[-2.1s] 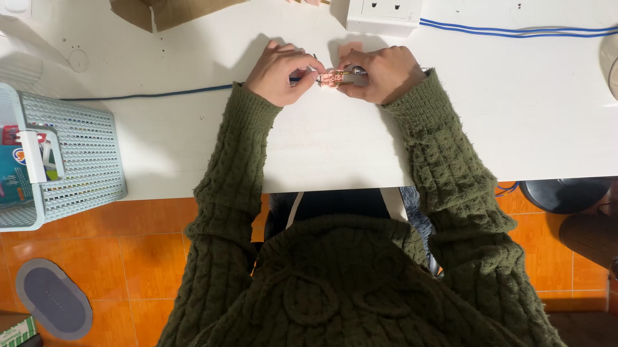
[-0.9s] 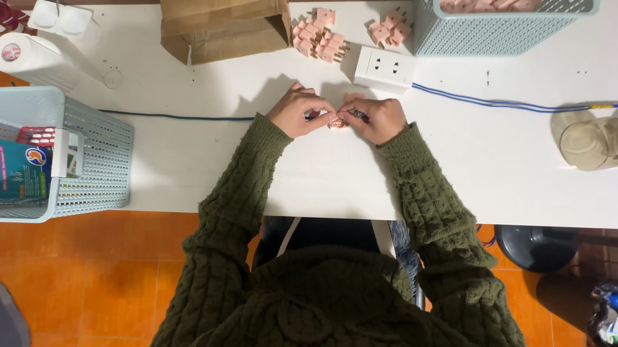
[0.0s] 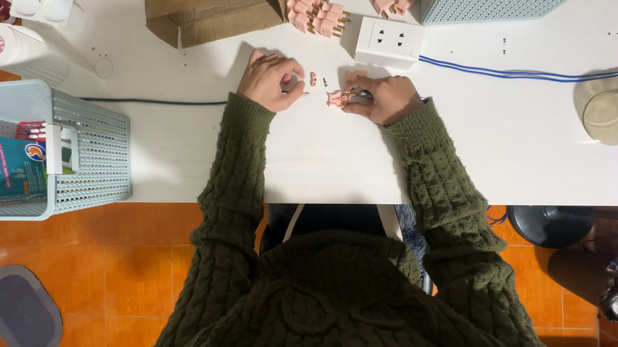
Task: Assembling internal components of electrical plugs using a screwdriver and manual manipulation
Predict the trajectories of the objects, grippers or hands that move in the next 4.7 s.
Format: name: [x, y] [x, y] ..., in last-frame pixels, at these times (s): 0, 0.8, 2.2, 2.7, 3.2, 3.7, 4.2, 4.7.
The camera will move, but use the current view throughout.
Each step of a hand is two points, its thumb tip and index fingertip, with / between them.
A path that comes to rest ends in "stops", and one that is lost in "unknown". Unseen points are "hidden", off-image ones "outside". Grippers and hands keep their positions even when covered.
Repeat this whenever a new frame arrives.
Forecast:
pink plug cover: [355, 75] [355, 75] [355, 75] hidden hidden hidden [351, 75] [344, 90]
clear-handled screwdriver: [364, 94] [371, 61] [357, 72] [350, 80] [352, 73] [359, 68] [373, 76] [363, 86]
left hand: [300, 82]/[298, 81] [344, 103]/[345, 93] [345, 107]/[335, 99] [343, 108]/[329, 100] [343, 108]/[327, 101] [345, 108]/[333, 98] [298, 94]/[295, 82] [286, 81]/[279, 82]
right hand: [344, 109]/[347, 86] [365, 65]/[365, 36] [351, 76]/[357, 56] [348, 82]/[344, 61] [347, 79]/[351, 59] [354, 76]/[365, 50] [351, 78]/[358, 53] [342, 98]/[346, 79]

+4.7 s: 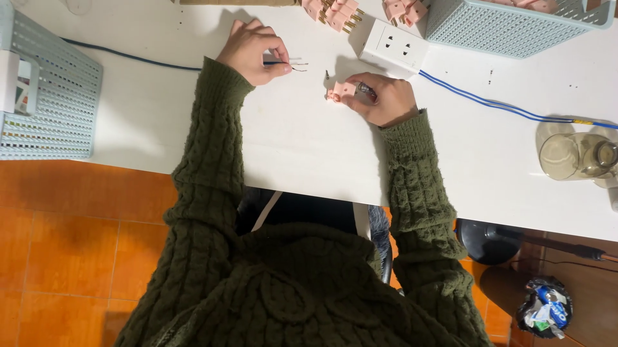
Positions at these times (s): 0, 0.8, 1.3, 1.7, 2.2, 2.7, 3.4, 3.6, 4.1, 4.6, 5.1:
pink plug body with brass pins: [335, 96] [336, 100] [336, 98] [336, 98] [347, 89] [346, 86] [321, 39] [327, 28] [325, 25] [323, 24] [332, 35]
pink plug cover: [345, 90] [337, 97] [336, 96] [335, 97] [346, 87] [345, 84] [320, 38] [326, 29] [324, 25] [322, 24] [330, 36]
clear-handled screwdriver: [365, 89] [358, 95] [356, 95] [354, 96] [361, 90] [364, 87] [353, 80] [342, 78] [338, 75] [336, 72] [355, 62]
blue cable with stripped ends: [179, 67] [193, 66] [193, 66] [184, 66] stops
small metal screw: [327, 74] [327, 74] [327, 74] [327, 74] [327, 74] [327, 74] [327, 74] [327, 74] [331, 67] [335, 59] [339, 49]
left hand: [289, 68]/[282, 67] [330, 76]/[328, 78] [328, 77]/[320, 79] [338, 87]/[334, 86] [345, 91]/[344, 88] [337, 89]/[348, 82] [321, 47]/[320, 29] [323, 40]/[322, 24] [323, 40]/[320, 26] [322, 39]/[319, 22] [330, 50]/[327, 33]
right hand: [343, 96]/[349, 79] [338, 106]/[345, 85] [339, 103]/[346, 91] [337, 106]/[345, 91] [341, 99]/[352, 86] [344, 98]/[354, 81] [344, 72]/[341, 71] [326, 76]/[333, 69] [322, 74]/[333, 71] [323, 68]/[332, 71] [345, 56]/[345, 51]

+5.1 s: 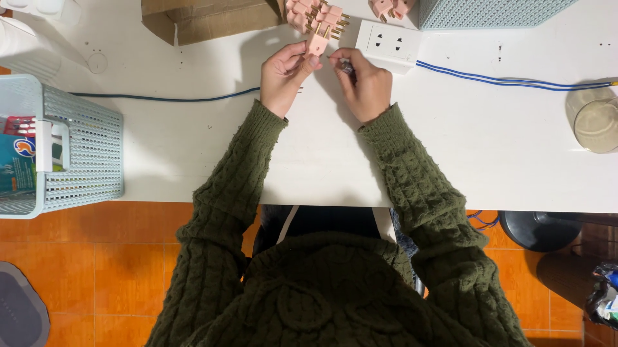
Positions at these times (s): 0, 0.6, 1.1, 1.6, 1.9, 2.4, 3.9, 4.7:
pink plug body with brass pins: [318, 44] [331, 52] [301, 32] [298, 33] [302, 35] [307, 37] [314, 40] [313, 40]
pink plug cover: [318, 45] [333, 52] [302, 32] [299, 33] [303, 35] [308, 37] [315, 41] [314, 40]
clear-handled screwdriver: [346, 66] [355, 65] [390, 46] [349, 56] [349, 62] [345, 53] stops
small metal screw: [328, 57] [315, 45] [304, 35] [302, 36] [306, 38] hidden hidden hidden
left hand: [318, 59]/[314, 43] [325, 63]/[331, 53] [290, 40]/[298, 32] [291, 42]/[297, 33] [295, 45]/[298, 35] [305, 50]/[302, 44] [306, 52]/[306, 49] [306, 50]/[307, 46]
right hand: [334, 63]/[335, 57] [334, 61]/[342, 57] [385, 42]/[378, 34] [347, 60]/[350, 51] [344, 63]/[345, 56] [350, 59]/[350, 52] stops

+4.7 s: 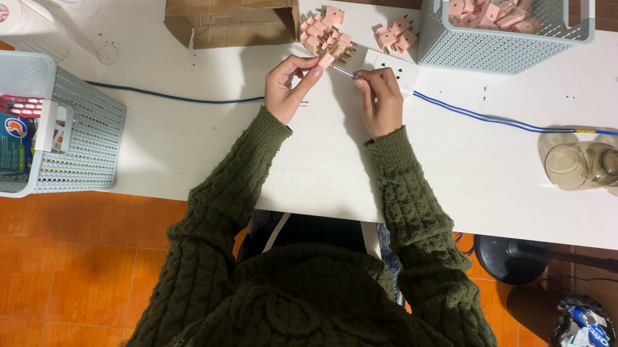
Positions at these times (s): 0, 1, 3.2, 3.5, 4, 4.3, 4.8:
blue cable with stripped ends: [197, 101] [197, 101] [197, 101] [190, 98] [203, 88] stops
left hand: [319, 68]/[320, 65] [317, 68]/[318, 64] [254, 76]/[246, 53] [300, 113]/[288, 105] [314, 78]/[309, 86] [321, 82]/[314, 89] [321, 81]/[313, 92]
right hand: [359, 80]/[356, 74] [353, 85]/[355, 79] [227, 35]/[238, 48] [316, 71]/[311, 73] [336, 91]/[331, 85] stops

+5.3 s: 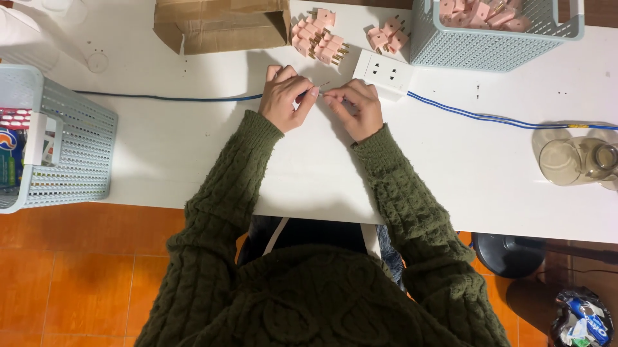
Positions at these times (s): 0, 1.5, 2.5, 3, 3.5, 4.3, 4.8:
blue cable with stripped ends: [198, 99] [200, 98] [184, 94] [192, 92] stops
pink two-pin plug: [328, 55] [328, 55] [326, 60] [335, 90] [304, 60] [329, 111] [330, 114]
left hand: [315, 88]/[306, 99] [312, 92]/[303, 103] [296, 80]/[300, 72] [329, 93]/[330, 80] [302, 70]/[298, 49] [333, 121]/[328, 103] [336, 122]/[325, 112]
right hand: [326, 98]/[326, 96] [339, 85]/[338, 79] [343, 65]/[332, 58] [336, 97]/[339, 79] [350, 96]/[355, 91] [363, 85]/[370, 59] [352, 95]/[347, 72]

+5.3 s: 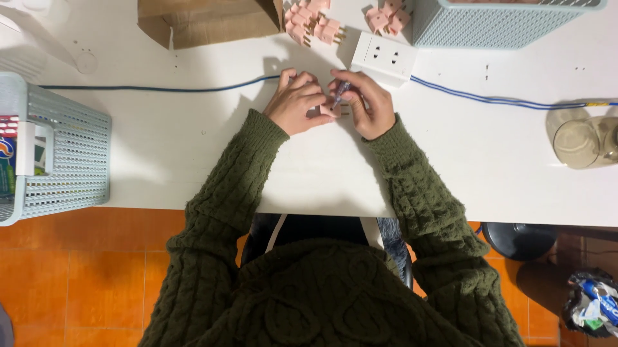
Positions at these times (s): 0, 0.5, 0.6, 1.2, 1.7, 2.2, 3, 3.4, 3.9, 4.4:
left hand: [334, 119]/[321, 109] [332, 118]/[319, 109] [333, 119]/[319, 109] [333, 116]/[322, 106] [332, 116]/[322, 105] [333, 116]/[324, 105] [335, 117]/[325, 106] [334, 118]/[324, 106] [335, 117]/[326, 105] [329, 94]/[326, 97]
right hand: [343, 91]/[334, 70] [337, 96]/[332, 83] [340, 97]/[332, 85] [334, 99]/[329, 83] [346, 91]/[337, 68] [340, 90]/[340, 67] [336, 95]/[338, 71] [345, 91]/[340, 68] [337, 93]/[338, 72] [387, 66]/[397, 36]

